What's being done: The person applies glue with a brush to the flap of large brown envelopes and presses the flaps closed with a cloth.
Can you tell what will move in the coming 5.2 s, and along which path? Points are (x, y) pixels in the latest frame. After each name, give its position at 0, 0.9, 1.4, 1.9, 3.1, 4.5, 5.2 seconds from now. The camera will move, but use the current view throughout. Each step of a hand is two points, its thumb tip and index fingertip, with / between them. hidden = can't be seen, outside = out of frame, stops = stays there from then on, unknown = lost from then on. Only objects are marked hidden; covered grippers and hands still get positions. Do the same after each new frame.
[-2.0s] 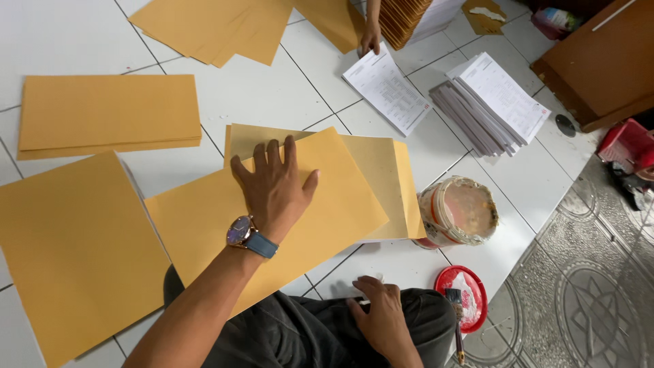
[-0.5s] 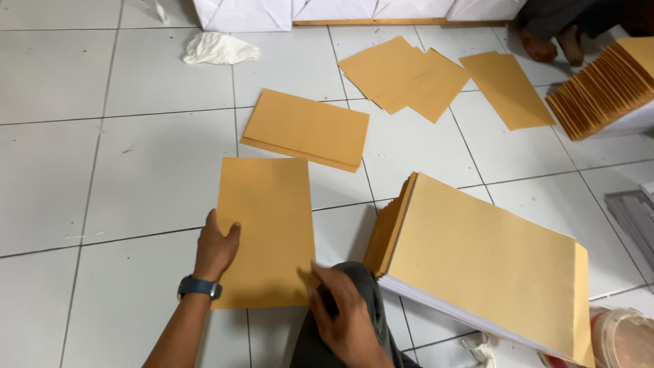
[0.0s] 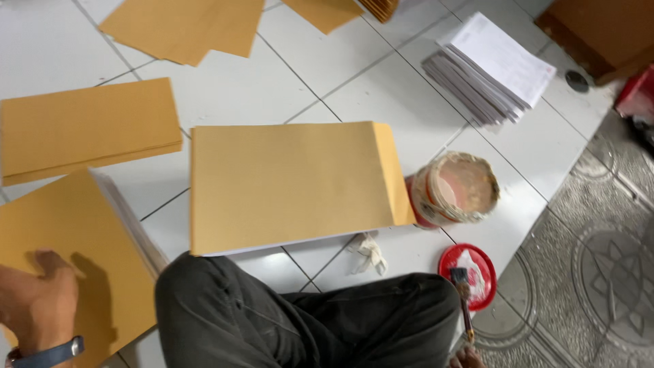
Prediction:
large brown envelope: (72, 261) (98, 263) stops
wooden-handled glue brush: (464, 302) (523, 284) (483, 178) (462, 176) (433, 152) (421, 95) (438, 202)
left hand: (52, 252)/(21, 272) (381, 163)/(381, 143) (383, 160)/(381, 140) (383, 159)/(381, 139) (344, 170)/(359, 133) stops
right hand: (467, 356)/(462, 352) (543, 313)/(530, 303) (477, 177)/(472, 188) (459, 176)/(463, 182) (447, 138)/(435, 143) (425, 92)/(421, 100) (449, 236)/(439, 219)

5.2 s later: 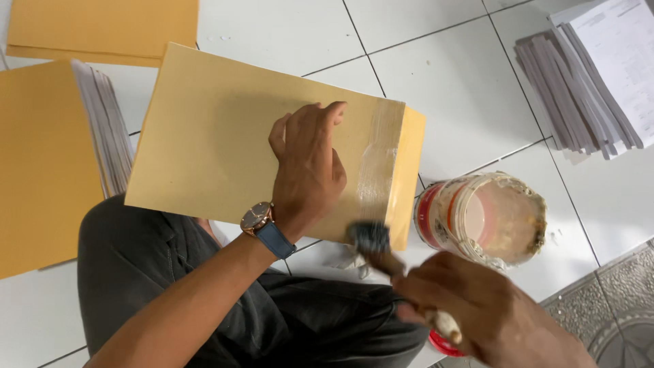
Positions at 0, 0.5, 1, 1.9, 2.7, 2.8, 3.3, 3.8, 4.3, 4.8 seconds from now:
large brown envelope: (276, 148) (276, 148) (276, 148) (276, 148) (276, 148) (276, 148) (275, 154) (264, 154) stops
wooden-handled glue brush: (396, 271) (412, 268) (402, 313) (490, 342) (435, 347) stops
small white cloth: (358, 265) (358, 265) (358, 265) (358, 265) (358, 265) (358, 265) (358, 265) (358, 265) (358, 265) (346, 242)
left hand: (313, 163)/(342, 111) (315, 164)/(344, 115) (315, 160)/(343, 114) (315, 156)/(340, 118) (326, 160)/(351, 143) (326, 159)/(351, 142) (327, 158)/(350, 142) (372, 161)/(359, 161) (373, 178)/(359, 178) (370, 175)/(354, 179)
right hand: (407, 308)/(403, 279) (423, 305)/(420, 275) (418, 340)/(440, 313) (538, 365)/(512, 357) (399, 280)/(384, 255) (400, 274)/(385, 251) (398, 266)/(383, 249) (386, 235)/(374, 235) (368, 234)/(368, 226) (349, 247)/(350, 246)

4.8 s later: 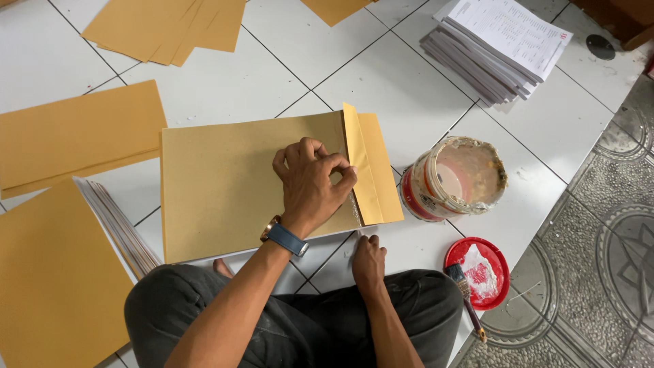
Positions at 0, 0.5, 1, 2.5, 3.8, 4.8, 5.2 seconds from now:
small white cloth: (357, 248) (363, 185) (354, 127) (370, 202) (352, 128) (371, 217) (345, 121)
left hand: (353, 170)/(342, 179) (353, 172)/(340, 182) (350, 172)/(337, 181) (342, 178)/(332, 186) (331, 157)/(322, 138) (320, 170)/(312, 132) (316, 167)/(312, 131)
right hand: (361, 252)/(362, 250) (380, 182)/(379, 191) (357, 129)/(364, 129) (367, 191)/(374, 193) (339, 126)/(362, 132) (360, 217)/(385, 186) (329, 123)/(364, 109)

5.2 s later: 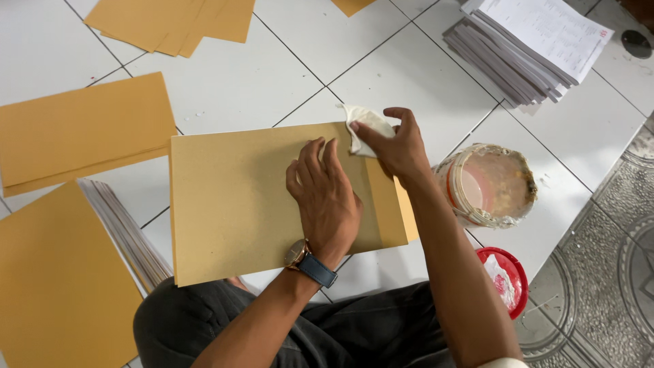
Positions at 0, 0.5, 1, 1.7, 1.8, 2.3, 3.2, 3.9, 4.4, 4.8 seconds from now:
large brown envelope: (281, 199) (279, 204) (282, 200) (278, 203) (279, 203) (282, 203) (288, 202) (247, 227) (267, 235) (250, 231)
small white cloth: (366, 129) (429, 258) (399, 217) (401, 234) (397, 277) (349, 290) stops
left hand: (335, 181)/(333, 144) (333, 184)/(332, 148) (335, 184)/(333, 146) (330, 187)/(335, 150) (330, 192)/(338, 151) (327, 269)/(313, 226) (293, 252)/(297, 229) (218, 200)/(239, 119) (260, 195)/(279, 156) (273, 199)/(293, 159)
right hand: (350, 133)/(386, 116) (430, 252)/(434, 227) (409, 225)/(403, 205) (401, 232)/(403, 233) (401, 271)/(404, 273) (401, 249)/(409, 221) (425, 217)/(390, 186) (393, 194)/(388, 182) (375, 226)/(383, 217) (386, 272)/(379, 275)

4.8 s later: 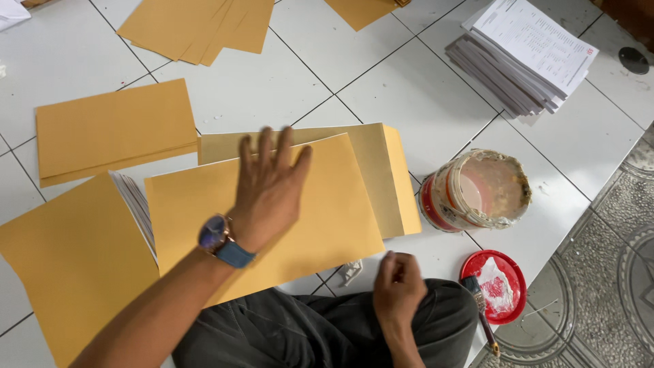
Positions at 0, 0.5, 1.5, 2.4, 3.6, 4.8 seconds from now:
small white cloth: (352, 271) (340, 291) (352, 164) (349, 138) (373, 186) (362, 258)
left hand: (286, 186)/(305, 151) (334, 188)/(330, 162) (334, 187)/(330, 156) (333, 188)/(329, 156) (343, 191)/(330, 157) (288, 176)/(294, 153)
right hand: (387, 261)/(380, 263) (353, 297)/(352, 292) (357, 168)/(356, 169) (348, 141)/(354, 139) (366, 187)/(374, 187) (319, 266)/(319, 250)

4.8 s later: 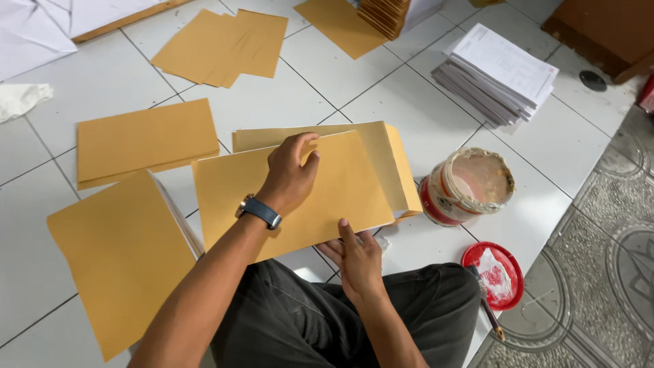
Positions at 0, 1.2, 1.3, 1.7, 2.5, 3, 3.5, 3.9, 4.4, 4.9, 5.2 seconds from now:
large brown envelope: (291, 194) (155, 289) (155, 271) (161, 265) (141, 262) (135, 252) stops
wooden-handled glue brush: (483, 302) (483, 302) (483, 302) (483, 302) (483, 302) (483, 302) (475, 304) (506, 295) (461, 179) (462, 175) (467, 187)
left hand: (313, 152)/(317, 136) (16, 289)/(13, 275) (27, 263)/(15, 254) (74, 264)/(55, 261) (75, 261)/(42, 260) (305, 159)/(308, 144) (361, 180)/(359, 164) (361, 175)/(363, 160) stops
right hand: (342, 218)/(339, 214) (108, 265)/(134, 227) (113, 247)/(139, 215) (144, 242)/(166, 220) (141, 272)/(142, 245) (391, 296)/(388, 286) (493, 329)/(480, 327) (533, 303)/(524, 299) (471, 175)/(469, 173) (470, 176)/(463, 171) (469, 181)/(469, 180)

